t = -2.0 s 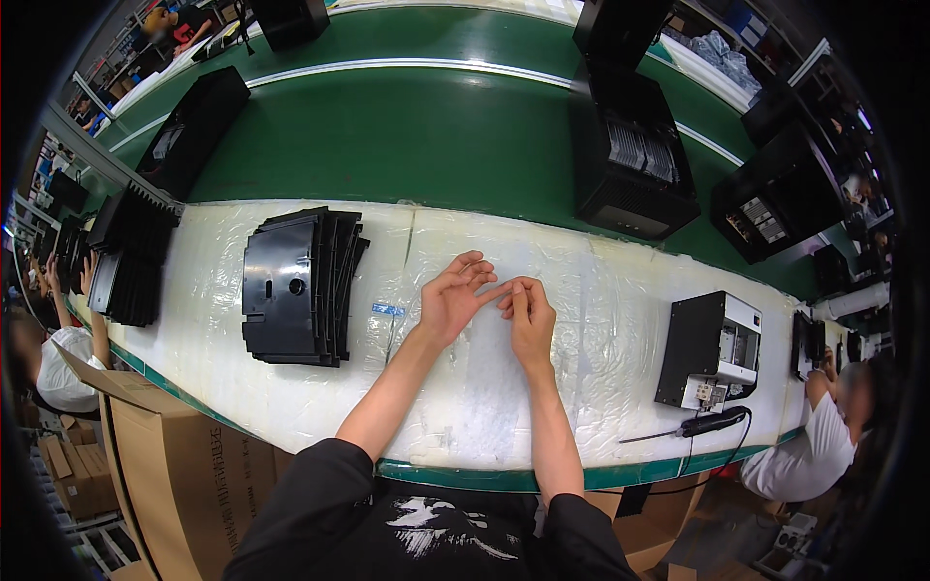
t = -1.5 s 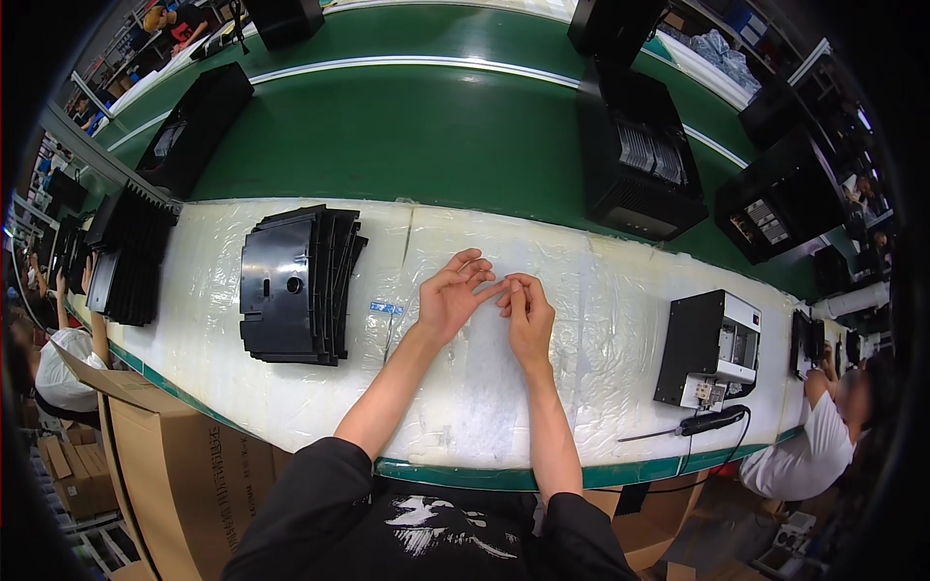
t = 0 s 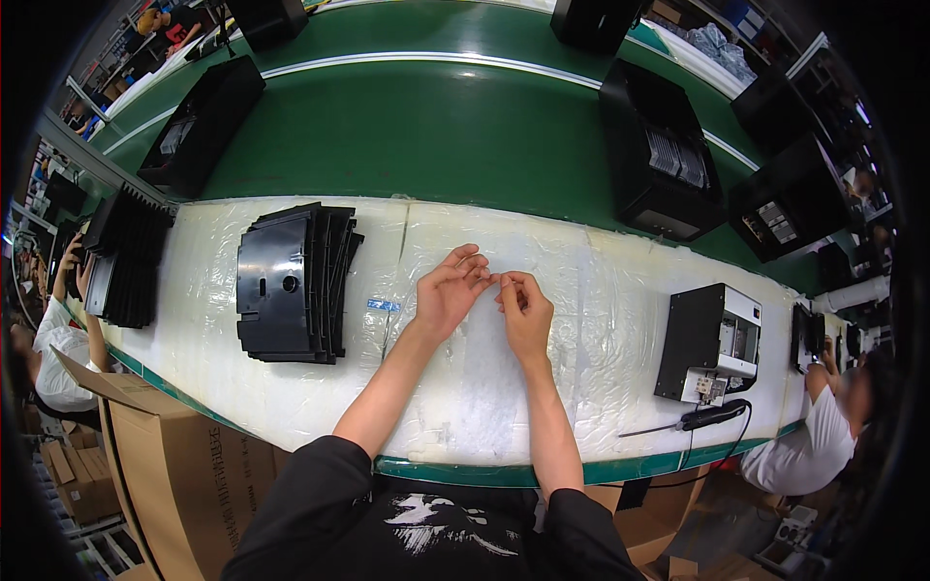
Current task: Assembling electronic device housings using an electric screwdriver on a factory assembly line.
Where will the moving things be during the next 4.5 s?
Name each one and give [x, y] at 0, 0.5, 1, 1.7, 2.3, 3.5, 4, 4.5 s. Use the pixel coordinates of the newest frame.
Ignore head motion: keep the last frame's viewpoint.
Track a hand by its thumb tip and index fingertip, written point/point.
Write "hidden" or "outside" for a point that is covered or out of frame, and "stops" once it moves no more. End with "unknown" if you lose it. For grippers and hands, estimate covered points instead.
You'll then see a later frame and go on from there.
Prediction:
left hand: [462, 273]/[473, 250] [485, 284]/[482, 283] stops

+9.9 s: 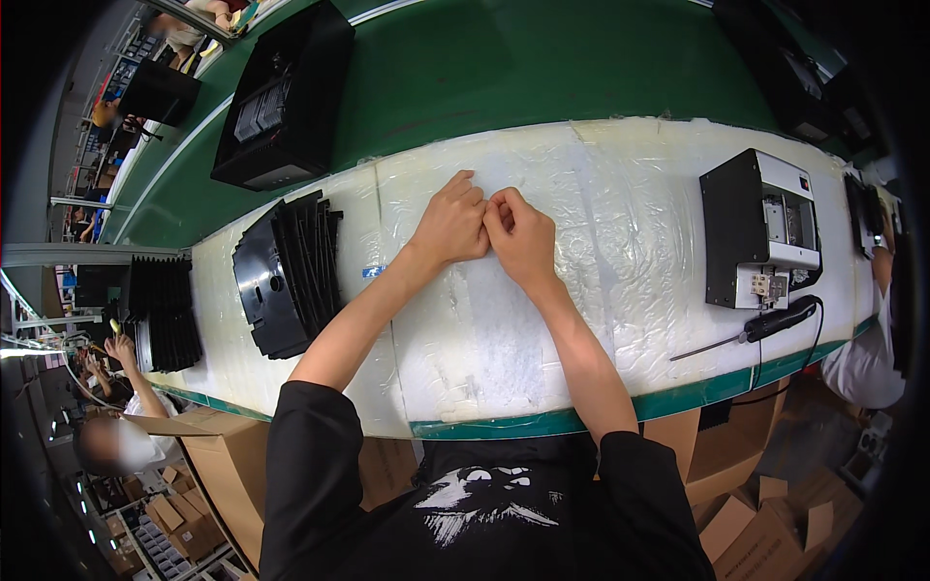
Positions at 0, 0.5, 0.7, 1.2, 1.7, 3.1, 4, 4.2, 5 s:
left hand: [484, 217]/[482, 216] [476, 214]/[478, 196] [464, 207]/[464, 176] [465, 215]/[477, 195] [486, 225]/[488, 208] [488, 226]/[491, 211] [497, 226]/[501, 206] [498, 225]/[503, 207] [458, 199]/[464, 186]

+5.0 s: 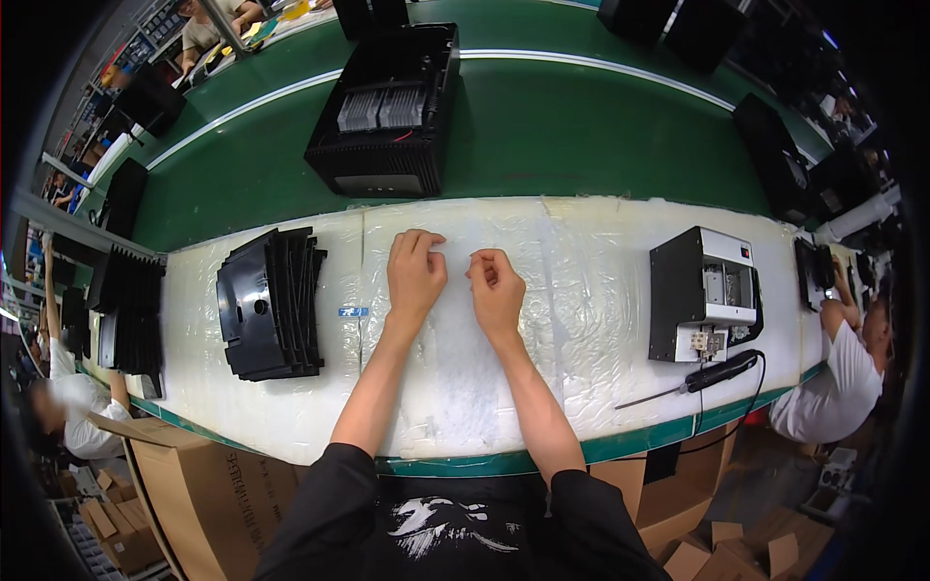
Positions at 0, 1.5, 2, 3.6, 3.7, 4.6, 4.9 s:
black device housing with heat sinks: [385, 112] [440, 277] [431, 319] [445, 326] stops
black power cord: hidden hidden [455, 299] [534, 450] [534, 447] [560, 435] [560, 436]
left hand: [438, 255]/[445, 244] [458, 410]/[468, 399] [509, 432]/[508, 380] [519, 459]/[519, 435] [517, 457]/[517, 434] [507, 442]/[514, 426] [506, 449]/[517, 430]
right hand: [475, 259]/[475, 261] [577, 215]/[562, 208] [496, 285]/[490, 253] [554, 464]/[567, 485] [551, 459]/[566, 479] [547, 446]/[555, 448] [541, 444]/[551, 453]

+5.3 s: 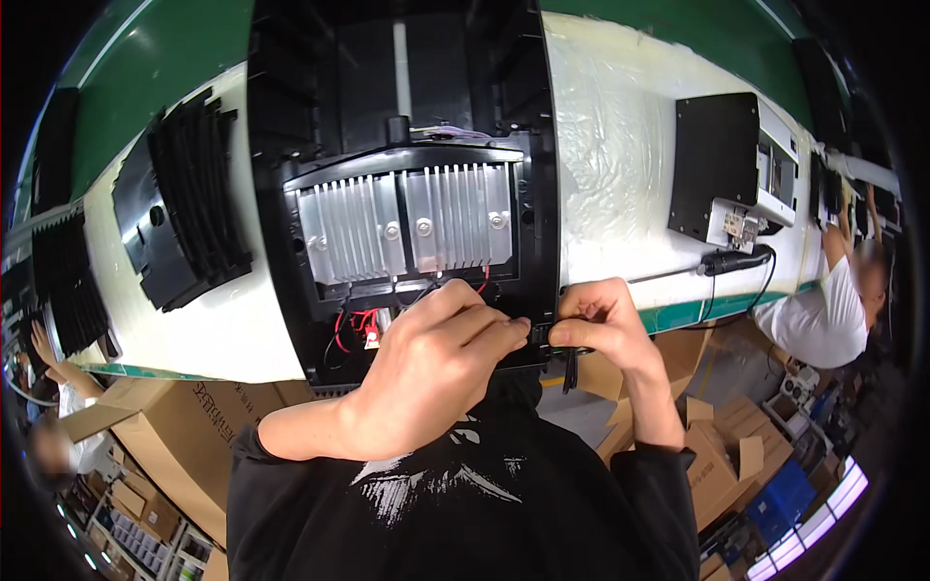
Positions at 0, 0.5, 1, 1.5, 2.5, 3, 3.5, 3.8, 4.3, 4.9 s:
black device housing with heat sinks: [404, 174] [404, 174] [404, 174] [404, 174] [458, 188] [461, 198] stops
black plastic divider panel: [150, 221] [150, 221] [155, 214] [101, 195] [464, 8] [453, 70] [423, 129] [411, 123] [415, 128] [411, 154]
black power cord: [559, 336] [565, 320] [611, 335] stops
left hand: [506, 346]/[518, 322] [356, 294]/[353, 271] [153, 219]/[106, 227] [145, 205]/[72, 200] [359, 267]/[309, 164] [340, 255]/[309, 145] [331, 235]/[312, 131] [329, 230]/[307, 128] [329, 231]/[304, 128] unknown
right hand: [551, 332]/[561, 334] [574, 315]/[574, 321] [618, 329]/[623, 350] [655, 319]/[680, 278] [693, 65]/outside [660, 119]/[656, 66] [621, 156]/[585, 111] [614, 148]/[577, 102] [628, 166]/[558, 101] [583, 172]/[515, 134]

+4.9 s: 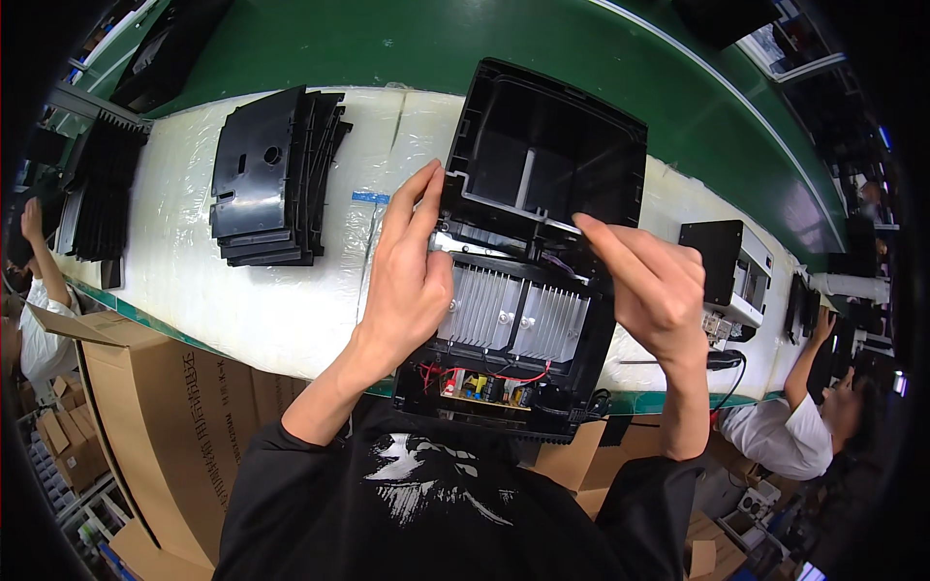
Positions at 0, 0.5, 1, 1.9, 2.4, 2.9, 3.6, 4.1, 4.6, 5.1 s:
black device housing with heat sinks: [528, 257] [526, 255] [526, 254] [506, 254] [493, 251] [495, 257] [533, 240] [532, 245] [526, 246] [525, 264]
black plastic divider panel: [520, 215] [519, 220] [518, 237] [565, 238] stops
black electric screwdriver: [721, 359] [721, 359] [721, 359] [708, 367] [784, 492] [780, 455] [805, 365] [715, 575] [697, 509] [699, 504]
right hand: [617, 256]/[591, 221] [586, 237]/[580, 220] [586, 263]/[583, 243] [717, 361]/[712, 370] [795, 525]/[815, 475] [788, 503]/[798, 433] [849, 368]/[827, 343] unknown

